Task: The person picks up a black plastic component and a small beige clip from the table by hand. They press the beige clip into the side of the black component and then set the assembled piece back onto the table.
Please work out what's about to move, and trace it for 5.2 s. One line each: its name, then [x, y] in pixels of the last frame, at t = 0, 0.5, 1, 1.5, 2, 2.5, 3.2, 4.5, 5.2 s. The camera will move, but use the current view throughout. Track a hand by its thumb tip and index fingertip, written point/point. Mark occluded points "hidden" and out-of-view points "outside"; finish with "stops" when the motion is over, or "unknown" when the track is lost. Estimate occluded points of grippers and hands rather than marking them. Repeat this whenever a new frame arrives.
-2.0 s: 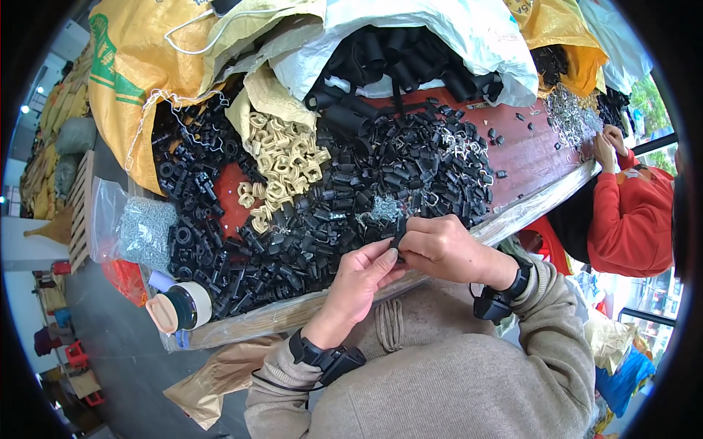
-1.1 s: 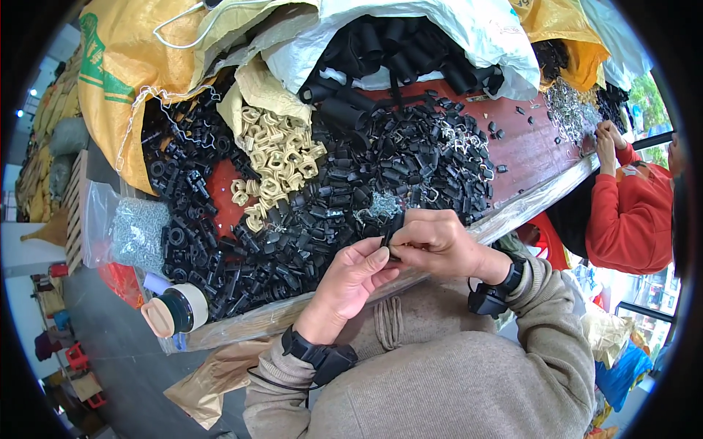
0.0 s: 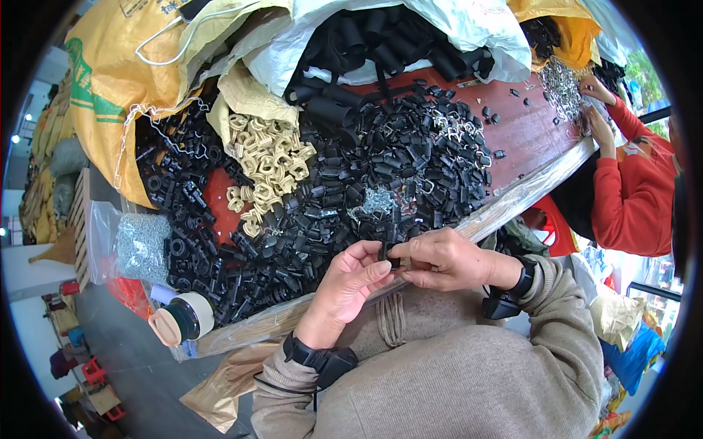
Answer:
black plastic component: [390, 244] [386, 248] [389, 247] [389, 252] [388, 247] [383, 248] [380, 246] [388, 201] [388, 235]
left hand: [382, 263]/[381, 245] [376, 265]/[377, 245] [378, 265]/[381, 246] [376, 262]/[384, 249] [374, 256]/[387, 242] [367, 254]/[383, 244] [363, 253]/[377, 240] [373, 212]/[380, 196] [380, 235]/[389, 226]
right hand: [408, 277]/[392, 254] [407, 281]/[391, 255] [403, 279]/[390, 254] [408, 281]/[395, 261] [442, 192]/[436, 172] [448, 152]/[446, 145] [445, 142]/[444, 143] [408, 202]/[416, 204] [404, 234]/[408, 232]

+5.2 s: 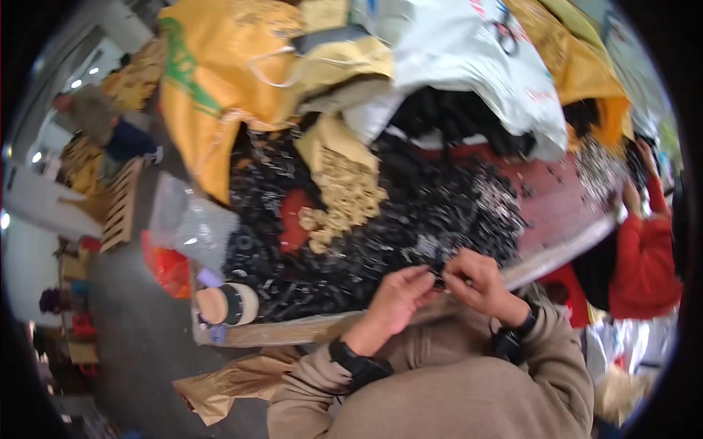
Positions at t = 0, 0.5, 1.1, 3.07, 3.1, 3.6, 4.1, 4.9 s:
black plastic component: [436, 277] [440, 276] [422, 277] [418, 269] [418, 269] [413, 268] [381, 256] [418, 259]
small beige clip: hidden hidden hidden [420, 275] [421, 275] [415, 279] [384, 266] [417, 268]
left hand: [430, 276]/[437, 271] [431, 283]/[438, 277] [412, 282]/[419, 276] [409, 281]/[415, 272] [409, 281]/[415, 273] [407, 279]/[415, 274] [375, 269]/[383, 259] [411, 269]/[416, 259]
right hand: [449, 277]/[452, 276] [449, 284]/[452, 281] [439, 286]/[445, 278] [424, 264]/[427, 269] [424, 264]/[427, 269] [418, 270]/[424, 268] [428, 221]/[430, 215] [428, 275]/[427, 262]

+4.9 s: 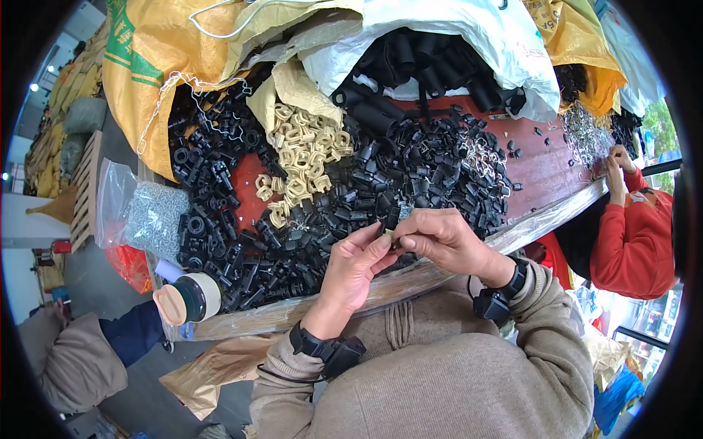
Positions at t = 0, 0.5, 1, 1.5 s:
black plastic component: [390, 225] [396, 235] [387, 239] [356, 231]
small beige clip: [390, 236] [394, 239] [391, 247] [361, 237]
small black plastic cap: hidden [402, 234] [393, 227] [359, 220]
large black plastic tube: [372, 119] [372, 119] [372, 119] [408, 107]
left hand: [383, 237]/[387, 224] [388, 242]/[398, 234] [379, 243]/[395, 239] [353, 234]/[360, 221]
right hand: [404, 245]/[401, 229] [402, 247]/[400, 223] [407, 216]/[408, 198] [426, 122]/[424, 97]

